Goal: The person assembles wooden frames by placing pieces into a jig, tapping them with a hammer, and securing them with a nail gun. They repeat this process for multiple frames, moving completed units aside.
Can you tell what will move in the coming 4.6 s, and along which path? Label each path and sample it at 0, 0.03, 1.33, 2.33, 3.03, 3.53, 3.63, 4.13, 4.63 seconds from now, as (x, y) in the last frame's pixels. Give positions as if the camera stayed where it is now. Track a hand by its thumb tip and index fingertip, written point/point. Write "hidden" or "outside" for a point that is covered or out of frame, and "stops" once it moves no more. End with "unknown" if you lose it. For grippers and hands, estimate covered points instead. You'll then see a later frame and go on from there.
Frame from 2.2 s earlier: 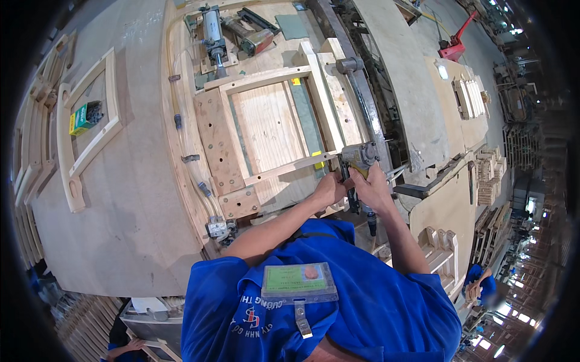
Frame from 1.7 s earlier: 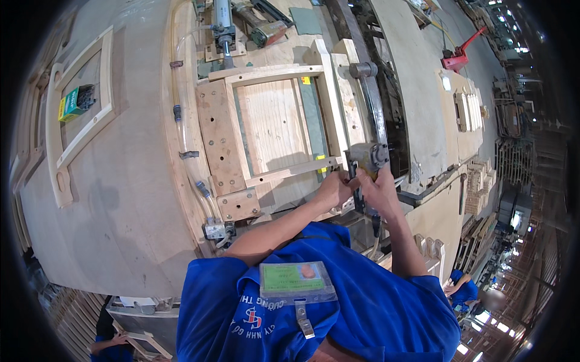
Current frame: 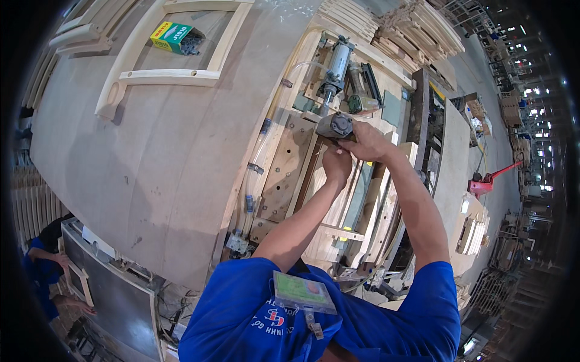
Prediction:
grey and yellow pneumatic nail gun: (338, 129) (337, 129) (314, 208) (437, 250) (430, 258) stops
wooden frame: (343, 188) (343, 188) (343, 188) (343, 188) (345, 189) (341, 183) (339, 182) (387, 195) (121, 209)
left hand: (340, 147)/(343, 148) (340, 147)/(343, 148) (329, 224)/(335, 223) (280, 242)/(280, 236) (330, 233)/(334, 219) (331, 227)/(331, 213) (332, 227)/(331, 213) (378, 252)/(377, 227) (172, 240)/(152, 223)
right hand: (343, 145)/(339, 120) (342, 145)/(338, 119) (315, 227)/(309, 206) (429, 251)/(438, 243) (379, 278)/(381, 270) (378, 280)/(376, 276) (381, 278)/(378, 273) (419, 263)/(416, 257) (378, 246)/(377, 240)

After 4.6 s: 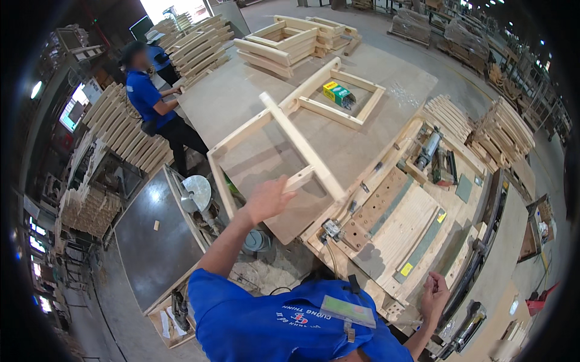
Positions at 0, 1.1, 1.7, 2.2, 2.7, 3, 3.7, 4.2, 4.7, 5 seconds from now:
wooden frame: (270, 161) hidden hidden (225, 107) stops
wooden frame: outside outside outside outside (446, 331) (437, 248) (412, 230) (414, 230) (418, 230) (413, 229)
left hand: (295, 195)/(286, 181) (349, 169)/(348, 162) (393, 317)/(396, 315) (388, 337)/(391, 332) (400, 344)/(415, 334) (401, 284)/(409, 273) (393, 262)/(394, 254) (388, 259)/(393, 253) (402, 259)/(406, 254) (409, 261)/(409, 259)
right hand: (430, 278)/(430, 275) (372, 322)/(383, 317) outside unknown

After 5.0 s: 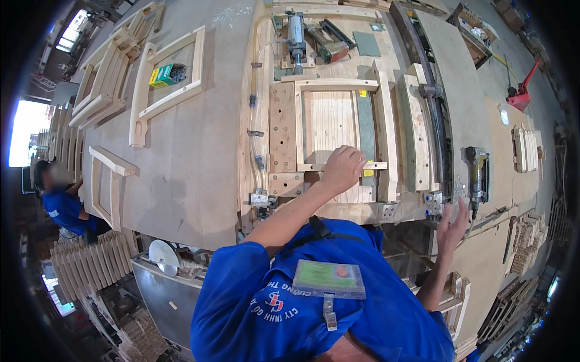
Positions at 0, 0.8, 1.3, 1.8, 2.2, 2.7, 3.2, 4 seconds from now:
wooden frame: (343, 128) (347, 121) (349, 122) (342, 123) (344, 125) (347, 126) (361, 128) (368, 132)
dark mallet hammer: (436, 113) (436, 113) (415, 109) (465, 40) (397, 77) (401, 185) (425, 113) (415, 118)
left hand: (364, 161)/(363, 159) (362, 152)/(358, 152) (360, 151)/(355, 152) (360, 151)/(356, 151) (364, 152)/(357, 154) (363, 155)/(357, 156) (382, 163)/(372, 161) (372, 160)/(364, 157)
right hand: (444, 206)/(455, 195) (423, 204)/(435, 192) (417, 142)/(425, 132) (460, 67)/(448, 72) (399, 102)/(392, 114) (391, 209)/(388, 214) (421, 133)/(427, 133) (470, 174)/(479, 169)

